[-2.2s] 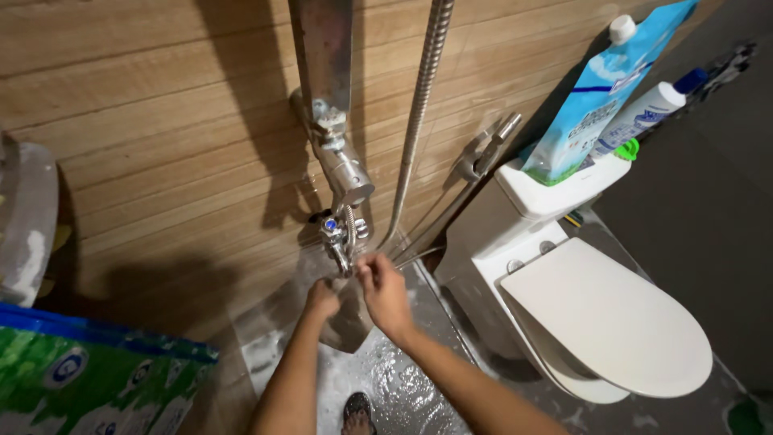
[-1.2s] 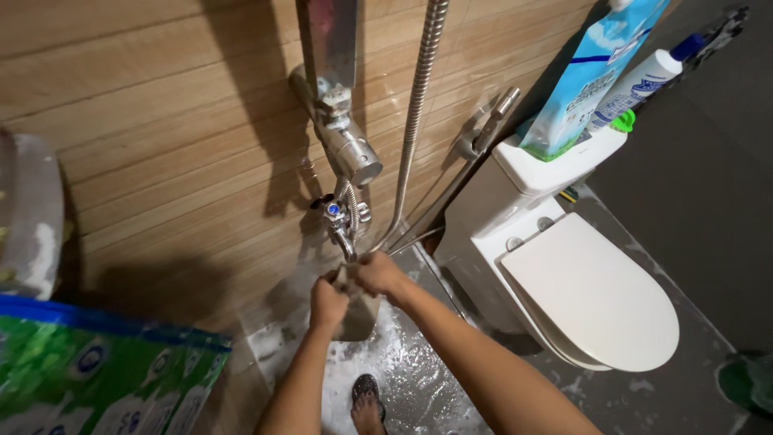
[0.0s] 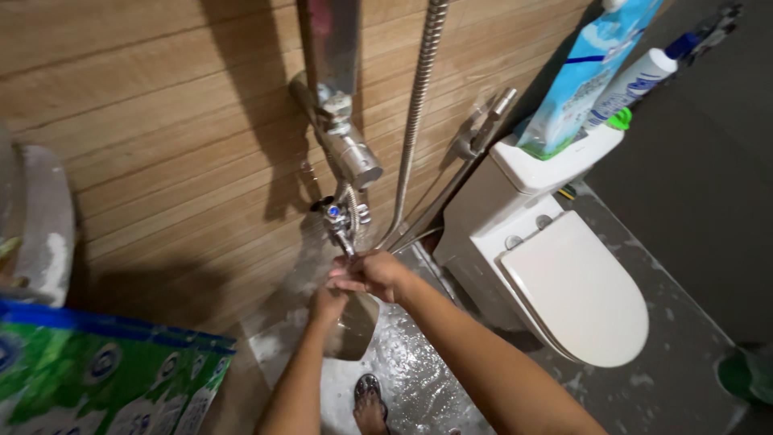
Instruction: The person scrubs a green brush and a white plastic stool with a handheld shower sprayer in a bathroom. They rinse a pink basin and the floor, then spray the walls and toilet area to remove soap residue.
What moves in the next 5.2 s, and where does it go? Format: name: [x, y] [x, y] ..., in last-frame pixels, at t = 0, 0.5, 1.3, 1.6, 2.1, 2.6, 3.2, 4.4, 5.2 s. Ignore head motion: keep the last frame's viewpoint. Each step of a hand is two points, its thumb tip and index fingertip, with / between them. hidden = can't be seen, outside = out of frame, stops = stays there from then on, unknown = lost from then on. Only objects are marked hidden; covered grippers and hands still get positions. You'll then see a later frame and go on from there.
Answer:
beige plastic water dipper: [353, 326] [347, 300] [343, 303] [335, 287] [348, 279] [367, 316] [643, 428] outside outside
chrome tap knob with blue cap: [333, 213] [333, 213] [333, 213] [333, 213] [333, 197] [316, 190] hidden hidden hidden
left hand: [345, 293]/[339, 285] [305, 280]/[313, 282] [346, 295]/[347, 293] [357, 272]/[356, 277] [352, 265]/[346, 258] [357, 275]/[351, 266] [560, 364]/[558, 352] outside outside
right hand: [351, 259]/[336, 263] [350, 265]/[341, 264] [343, 268]/[335, 265] [355, 260]/[353, 257] [335, 210]/[331, 192] [361, 254]/[354, 213] [606, 375]/[604, 354] outside outside

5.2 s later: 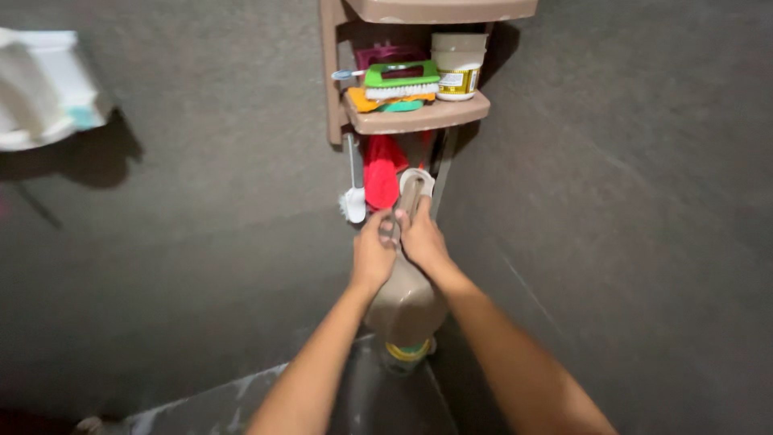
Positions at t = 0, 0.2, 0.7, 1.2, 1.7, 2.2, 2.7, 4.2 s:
beige plastic water dipper: [405, 300] [417, 258] [419, 235] [413, 229] [411, 207] [408, 240] hidden hidden
left hand: [388, 240]/[386, 214] [392, 212]/[397, 177] [405, 193]/[408, 172] [406, 193]/[403, 171] [392, 221]/[385, 198] [349, 388]/[353, 370] outside outside
right hand: [399, 211]/[418, 199] [405, 186]/[420, 171] [413, 174]/[421, 182] [411, 179]/[415, 186] [405, 199]/[419, 185] [395, 415]/[400, 394] outside outside

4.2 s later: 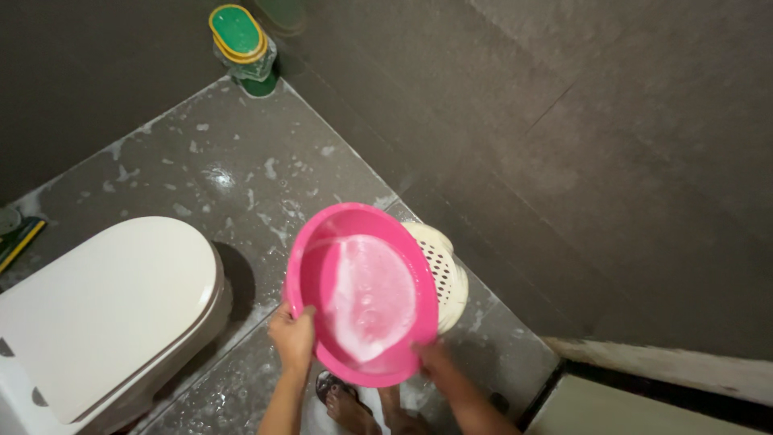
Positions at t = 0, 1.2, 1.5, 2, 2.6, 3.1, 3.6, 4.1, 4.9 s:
pink plastic basin: [361, 294] [329, 304] [293, 336] [280, 400] [282, 296] [277, 252] [282, 282] [223, 294] [91, 343]
white perforated plastic stool: [440, 273] [417, 281] [381, 290] [349, 397] stops
left hand: [308, 308]/[309, 306] [258, 324]/[259, 314] [231, 383]/[228, 369] outside [262, 427]/[266, 406] [308, 330]/[313, 311] [304, 341]/[281, 345] [274, 375]/[243, 402] [254, 376]/[239, 374]
right hand: [409, 339]/[410, 335] [430, 309]/[441, 292] [395, 342]/[402, 329] [363, 354]/[362, 370] [362, 291]/[355, 299] [353, 260]/[345, 261] [362, 258]/[349, 247] [312, 276]/[310, 284] [303, 317]/[294, 321]

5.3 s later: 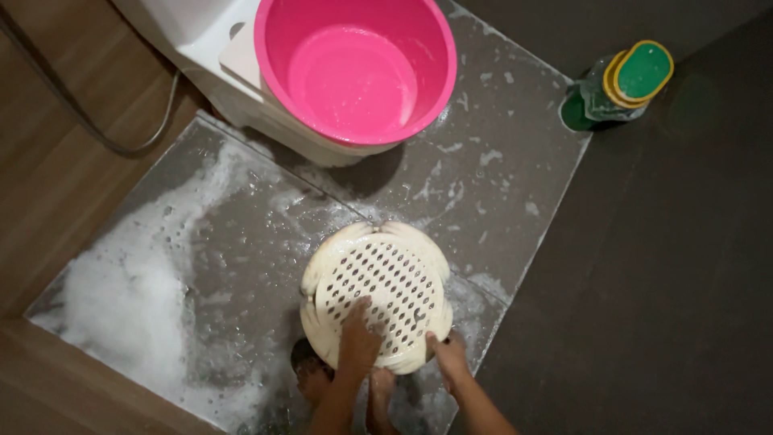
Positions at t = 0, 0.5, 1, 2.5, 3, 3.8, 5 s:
white perforated plastic stool: [377, 292] [275, 230] [163, 155] [171, 140] stops
green scrub brush: hidden hidden hidden outside [236, 109] [76, 123] [154, 168]
left hand: [379, 323]/[367, 298] [320, 299]/[305, 278] [228, 241]/[210, 220] outside [178, 132]/[170, 122] outside [174, 188]/[169, 190]
right hand: [427, 332]/[427, 326] [342, 288]/[345, 282] [247, 213]/[252, 216] outside [242, 119]/[250, 103] [63, 118]/[92, 112] [165, 182]/[159, 159]

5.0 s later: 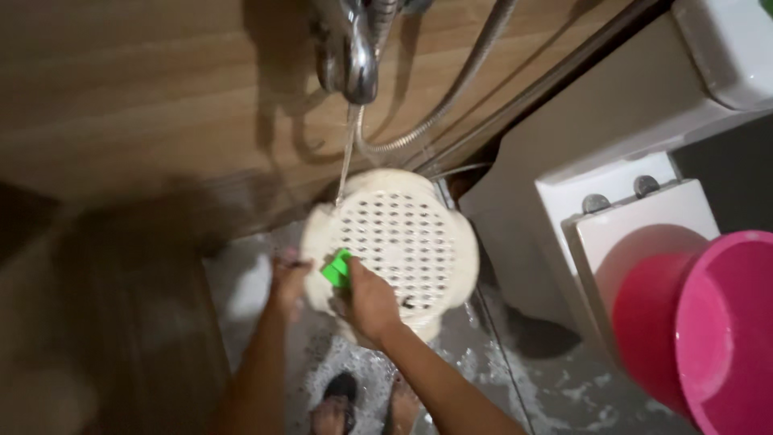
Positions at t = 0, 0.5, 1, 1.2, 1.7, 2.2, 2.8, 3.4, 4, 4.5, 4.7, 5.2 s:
white perforated plastic stool: [393, 251] [393, 251] [393, 251] [393, 251] [393, 251] [393, 251] [393, 251] [393, 251] [393, 251] [368, 275] [375, 272] [384, 281]
green scrub brush: [338, 269] [341, 217] [336, 225] [418, 196] [385, 233] [309, 235] [395, 238] [312, 217] [393, 246] [391, 201] [361, 241] [334, 254]
left hand: [310, 261]/[299, 250] [355, 295]/[309, 228] [346, 303]/[304, 234] [346, 300]/[305, 234] [307, 264]/[307, 238] [301, 292]/[301, 249] [295, 262]/[268, 217] outside [337, 316]/[319, 248] [337, 316]/[314, 244] [338, 309]/[322, 235] [336, 315]/[301, 237]
right hand: [338, 292]/[349, 263] [336, 236]/[361, 212] [339, 247]/[352, 226] [386, 216]/[401, 204] [380, 254]/[390, 252] [326, 252]/[334, 238] [389, 261]/[391, 257] [297, 185]/[293, 184] [392, 263]/[409, 238] [379, 208]/[400, 199] [358, 257]/[379, 230] [342, 266]/[357, 239]

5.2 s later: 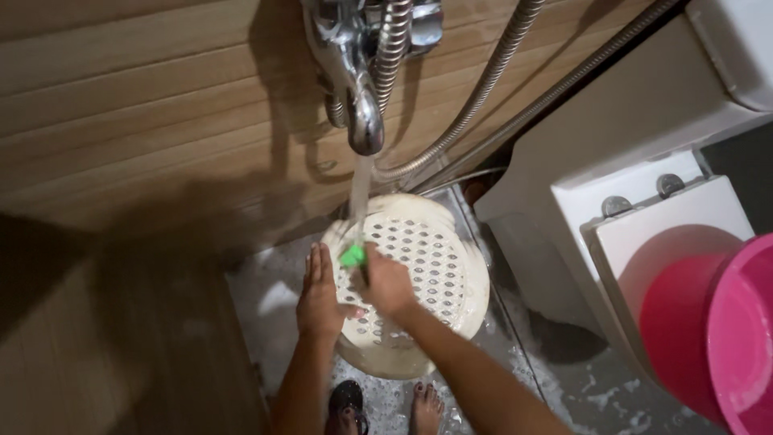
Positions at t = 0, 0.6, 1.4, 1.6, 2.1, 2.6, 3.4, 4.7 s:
white perforated plastic stool: [402, 277] [398, 283] [391, 271] [396, 273] [406, 277] [411, 273] [444, 282] [395, 256]
green scrub brush: [353, 257] [448, 235] [436, 282] [382, 251] [352, 250] [345, 232] [378, 243] [368, 240]
left hand: [362, 315]/[320, 245] [363, 315]/[321, 247] [332, 302]/[339, 259] [321, 298]/[335, 264] [322, 289]/[324, 254] [366, 306]/[334, 258] [361, 273]/[361, 270] [341, 246]/[323, 224]
right hand: [362, 268]/[373, 241] [432, 246]/[447, 249] [425, 294]/[439, 295] [376, 275]/[383, 269] [354, 267]/[359, 259] [351, 249]/[358, 244] [388, 255]/[396, 238] [357, 257]/[371, 237]

